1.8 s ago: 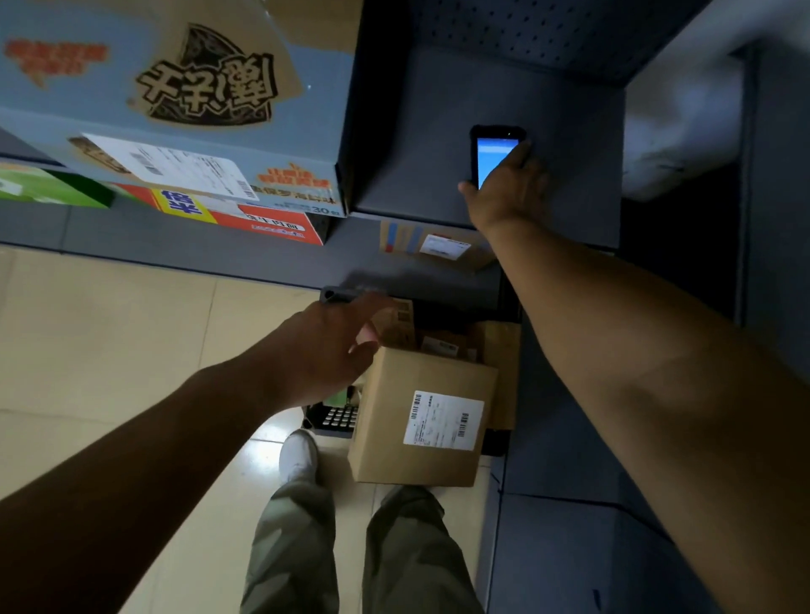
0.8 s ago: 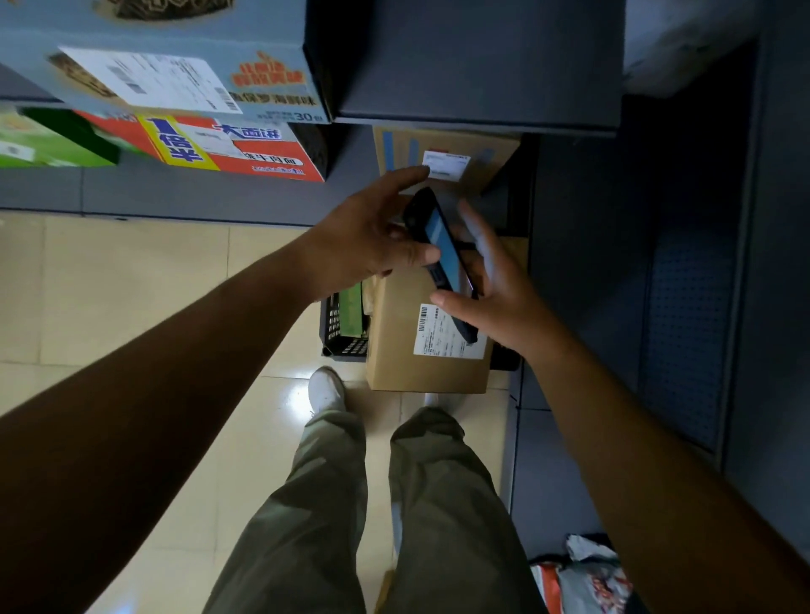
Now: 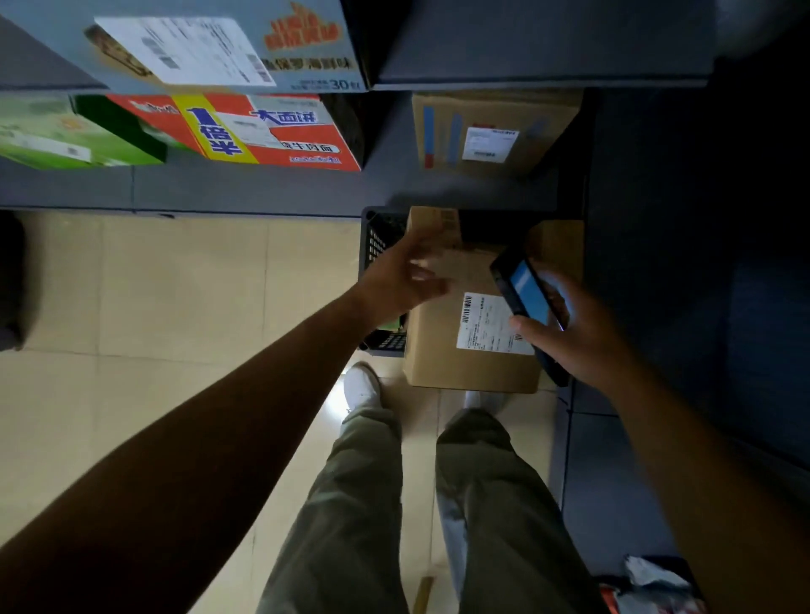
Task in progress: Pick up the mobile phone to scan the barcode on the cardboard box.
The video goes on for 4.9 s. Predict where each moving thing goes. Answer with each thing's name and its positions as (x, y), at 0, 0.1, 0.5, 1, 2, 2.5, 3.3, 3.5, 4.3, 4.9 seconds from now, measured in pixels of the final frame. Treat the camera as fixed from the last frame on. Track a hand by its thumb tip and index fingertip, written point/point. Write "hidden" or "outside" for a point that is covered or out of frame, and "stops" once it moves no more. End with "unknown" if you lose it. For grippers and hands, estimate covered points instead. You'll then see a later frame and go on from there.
black mobile phone: (530, 308) (541, 311) (537, 339) (562, 343) hidden hidden hidden hidden hidden hidden
large plain cardboard box with white label: (471, 322) (471, 322) (478, 318) (487, 322) hidden hidden hidden hidden outside outside
left hand: (451, 290)/(441, 237) (432, 305)/(410, 264) (443, 336)/(406, 299) (453, 356)/(426, 319) unknown
right hand: (510, 321)/(524, 269) (522, 329)/(537, 283) (518, 354)/(540, 309) (539, 363)/(563, 315) (699, 456)/outside unknown

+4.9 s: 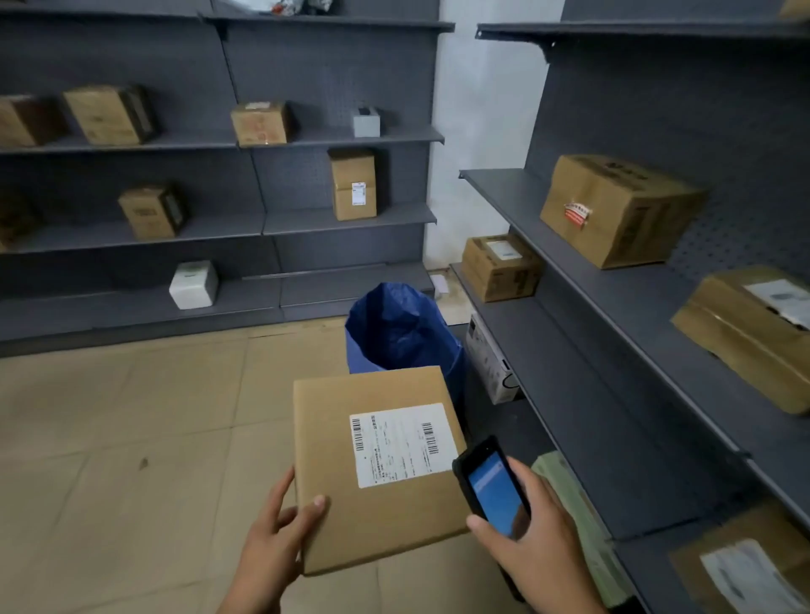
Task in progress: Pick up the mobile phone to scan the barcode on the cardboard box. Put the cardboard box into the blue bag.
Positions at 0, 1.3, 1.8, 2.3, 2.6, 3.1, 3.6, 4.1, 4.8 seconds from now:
black mobile phone: (497, 498) (386, 301) (420, 281) (427, 306) (425, 325) (423, 336) (422, 322) (424, 280) (423, 293)
large plain cardboard box with white label: (380, 466) (364, 316) (378, 301) (396, 328) (404, 361) (412, 372) (408, 382) stops
left hand: (322, 501)/(300, 463) (333, 306)/(320, 296) (358, 284)/(341, 283) (383, 313)/(369, 308) (393, 345)/(382, 336) (391, 356)/(392, 343) (396, 335)/(395, 330) (396, 274)/(395, 266) (402, 265)/(416, 255)
right hand: (467, 521)/(505, 455) (368, 309)/(398, 289) (407, 286)/(430, 271) (412, 311)/(435, 299) (413, 328)/(435, 321) (412, 339)/(431, 331) (410, 324)/(432, 319) (409, 282)/(435, 275) (403, 292)/(442, 292)

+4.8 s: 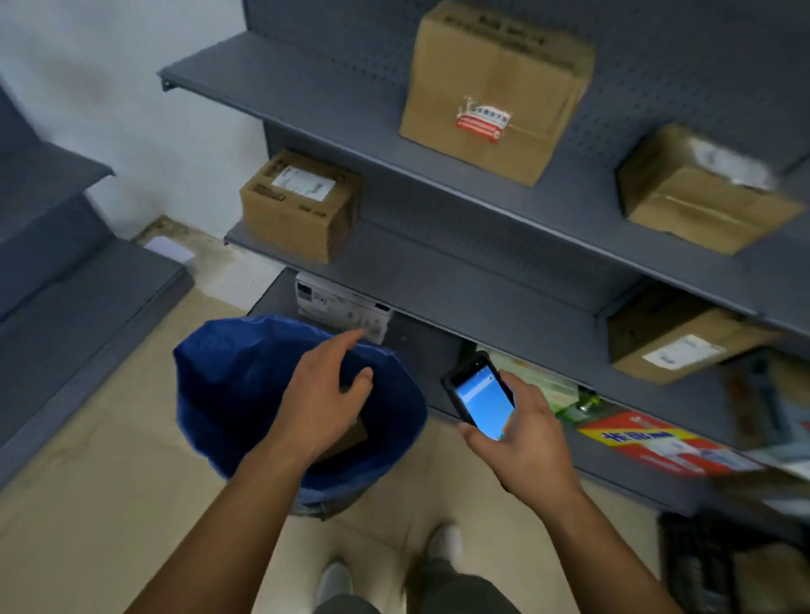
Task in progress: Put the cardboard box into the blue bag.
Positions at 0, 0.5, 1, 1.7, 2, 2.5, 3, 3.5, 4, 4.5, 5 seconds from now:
black mobile phone: (482, 399) (731, 524) outside outside outside outside outside outside outside outside outside
left hand: (365, 368)/(358, 328) (614, 404)/(622, 362) outside outside outside outside outside outside outside outside outside
right hand: (461, 427)/(496, 370) (700, 542)/(754, 499) outside outside outside outside outside outside outside outside outside

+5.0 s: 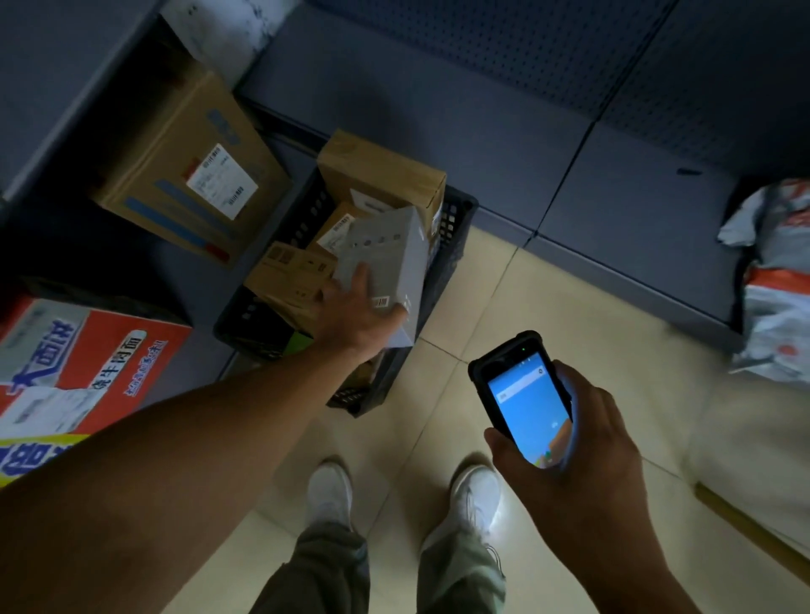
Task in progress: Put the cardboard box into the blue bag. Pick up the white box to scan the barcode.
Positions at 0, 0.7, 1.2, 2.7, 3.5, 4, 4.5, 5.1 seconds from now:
white box with red sticker: (383, 272) outside hidden hidden hidden hidden hidden hidden

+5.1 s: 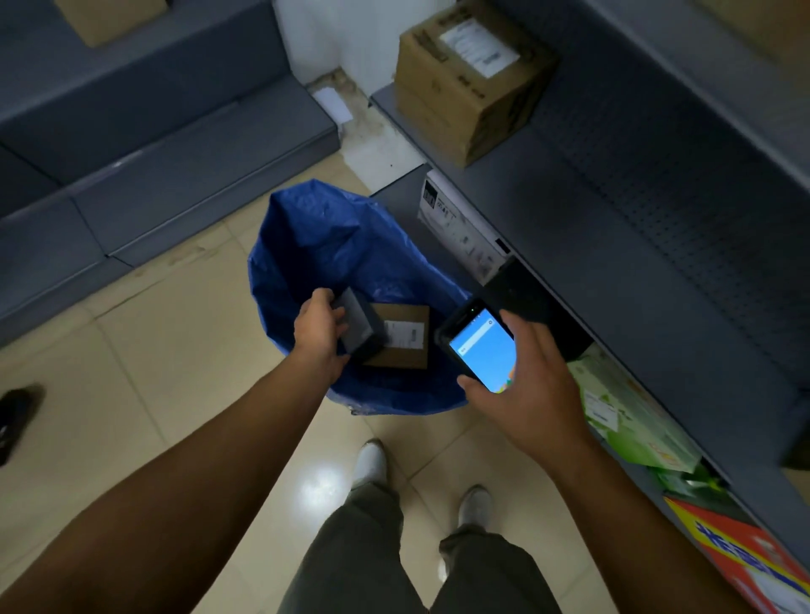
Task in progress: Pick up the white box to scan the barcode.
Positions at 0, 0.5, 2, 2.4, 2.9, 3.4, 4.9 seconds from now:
black mobile phone: (481, 348) (574, 419) hidden hidden hidden hidden outside
left hand: (333, 295)/(342, 295) (404, 331)/(418, 330) outside outside outside outside outside
right hand: (459, 385)/(503, 315) (528, 446)/(610, 383) unknown

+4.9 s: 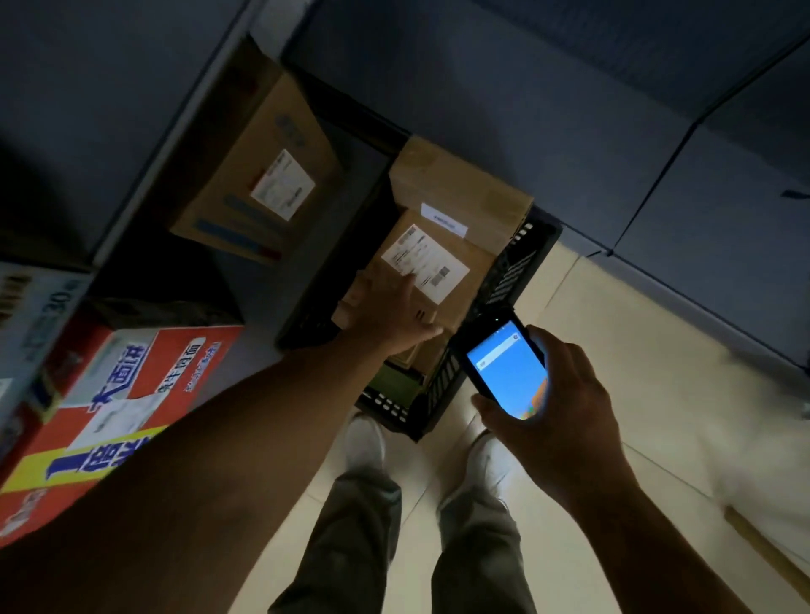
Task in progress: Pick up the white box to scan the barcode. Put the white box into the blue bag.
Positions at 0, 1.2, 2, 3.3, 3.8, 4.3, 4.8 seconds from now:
black mobile phone: (506, 367) (484, 371) hidden hidden hidden hidden hidden
small printed cardboard box with QR code: (380, 319) (377, 335) hidden hidden hidden hidden hidden
left hand: (442, 328)/(410, 276) (385, 377)/(370, 320) unknown
right hand: (475, 407)/(521, 338) (451, 411)/(498, 341) unknown

